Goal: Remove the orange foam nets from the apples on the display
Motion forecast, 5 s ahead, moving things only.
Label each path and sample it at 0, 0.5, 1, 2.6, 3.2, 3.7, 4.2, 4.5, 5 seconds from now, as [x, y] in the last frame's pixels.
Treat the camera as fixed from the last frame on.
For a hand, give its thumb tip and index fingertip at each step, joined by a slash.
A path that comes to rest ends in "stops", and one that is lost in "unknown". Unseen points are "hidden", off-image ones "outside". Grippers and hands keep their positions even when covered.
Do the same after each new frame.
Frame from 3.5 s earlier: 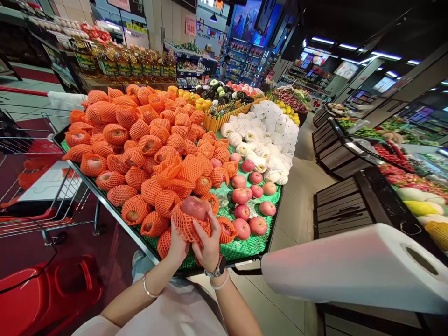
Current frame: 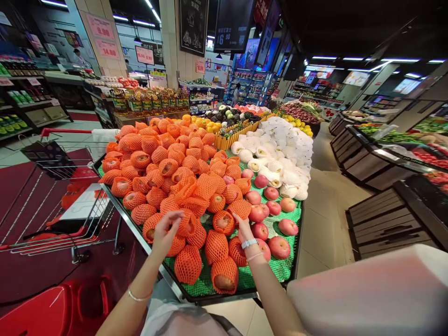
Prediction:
orange foam net: [192, 202] [191, 199] [225, 247] [222, 276] [218, 272] [220, 265] [223, 259] stops
red apple: [262, 250] [262, 250] [262, 250] [262, 250] [262, 250] [259, 245] [249, 253] [242, 259] [237, 255]
orange foam net: [207, 186] [215, 191] [240, 210] stops
left hand: [182, 219]/[184, 214] [180, 198]/[175, 191] [213, 249]/[210, 242] [218, 283]/[223, 289] unknown

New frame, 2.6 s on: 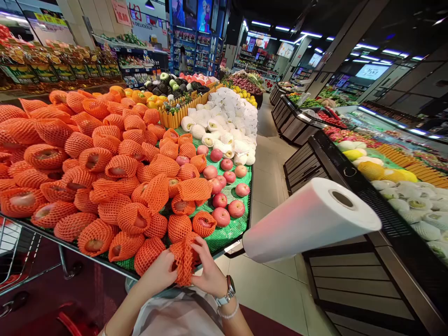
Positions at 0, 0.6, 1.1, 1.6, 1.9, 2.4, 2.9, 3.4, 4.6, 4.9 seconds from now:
orange foam net: [184, 259] [177, 257] [181, 249] [184, 242] [182, 242] [183, 245] [175, 239] [169, 232] [173, 236] [173, 236]
red apple: [221, 217] [221, 217] [219, 216] [210, 226] [202, 235] [196, 234] [184, 226] [179, 222] [179, 227] [176, 233]
right hand: [188, 277]/[186, 246] [181, 270]/[186, 238] [215, 222]/[221, 208] unknown

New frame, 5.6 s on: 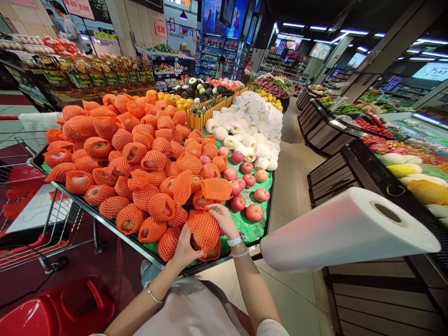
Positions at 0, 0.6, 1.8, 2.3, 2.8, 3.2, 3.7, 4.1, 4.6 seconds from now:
orange foam net: [204, 231] [196, 224] [223, 232] [231, 228] [242, 223] [248, 220] [253, 218] [251, 217] [241, 226]
red apple: [204, 231] [196, 224] [223, 232] [231, 228] [242, 221] [248, 219] [253, 219] [251, 217] [241, 225]
left hand: [202, 247]/[195, 226] [191, 227]/[192, 221] unknown
right hand: [208, 209]/[206, 210] [200, 239]/[205, 214] [239, 234]/[241, 218] [242, 245]/[235, 226] [235, 226]/[253, 217] [240, 224]/[257, 219] [248, 220]/[267, 222] [243, 220]/[261, 219] [232, 231]/[252, 220]

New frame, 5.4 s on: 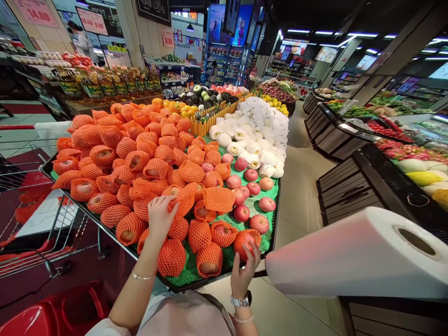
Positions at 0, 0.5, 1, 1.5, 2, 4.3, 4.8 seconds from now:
orange foam net: [183, 200] [221, 251] [228, 244] [229, 250] [217, 254] [193, 238] [191, 235]
left hand: [178, 202]/[177, 198] [206, 241]/[220, 237] [215, 242]/[218, 225] [208, 234]/[212, 233] [208, 257]/[210, 236] [185, 235]/[186, 224] unknown
right hand: [240, 253]/[241, 245] [238, 262]/[232, 262] [239, 259]/[236, 258] [225, 265]/[233, 245] [223, 261]/[226, 243] [238, 213]/[236, 204] [230, 175]/[235, 174]

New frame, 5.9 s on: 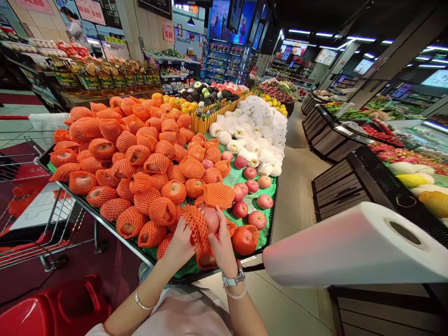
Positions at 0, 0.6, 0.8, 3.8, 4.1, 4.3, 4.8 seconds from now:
orange foam net: [195, 228] [200, 231] [200, 234] [201, 236] [229, 226] [247, 216] [237, 212]
red apple: [209, 220] [201, 229] [200, 232] [202, 236] [233, 224] [247, 213] [238, 210]
orange foam net: [218, 195] [218, 195] [218, 195] [218, 195] [218, 195] [218, 195] [222, 222]
left hand: [197, 236]/[203, 221] [171, 221]/[177, 218] [185, 222]/[189, 217] unknown
right hand: [203, 230]/[214, 207] [217, 226]/[214, 212] [215, 227]/[213, 213] [192, 250]/[211, 219] [223, 230]/[244, 217] [236, 218]/[255, 207] [234, 220]/[240, 204]

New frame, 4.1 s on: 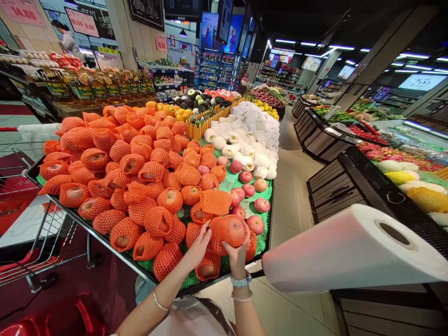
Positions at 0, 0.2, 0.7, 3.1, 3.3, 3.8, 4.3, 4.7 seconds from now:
orange foam net: [227, 233] [244, 222] [235, 218] hidden hidden [232, 220] stops
red apple: [231, 231] [244, 220] [235, 216] hidden hidden [232, 220] stops
orange foam net: [216, 202] [216, 202] [220, 229] [195, 241] [194, 243] [195, 241] [193, 242] [198, 242]
left hand: [209, 231]/[210, 223] [210, 232]/[215, 227] [213, 223]/[207, 209] [190, 233]/[192, 233] [190, 235]/[191, 234] [190, 232]/[191, 233] [189, 234]/[189, 236] [193, 233]/[192, 235]
right hand: [222, 238]/[241, 223] [234, 224]/[253, 213] [232, 226]/[237, 210] [216, 211]/[219, 204] unknown

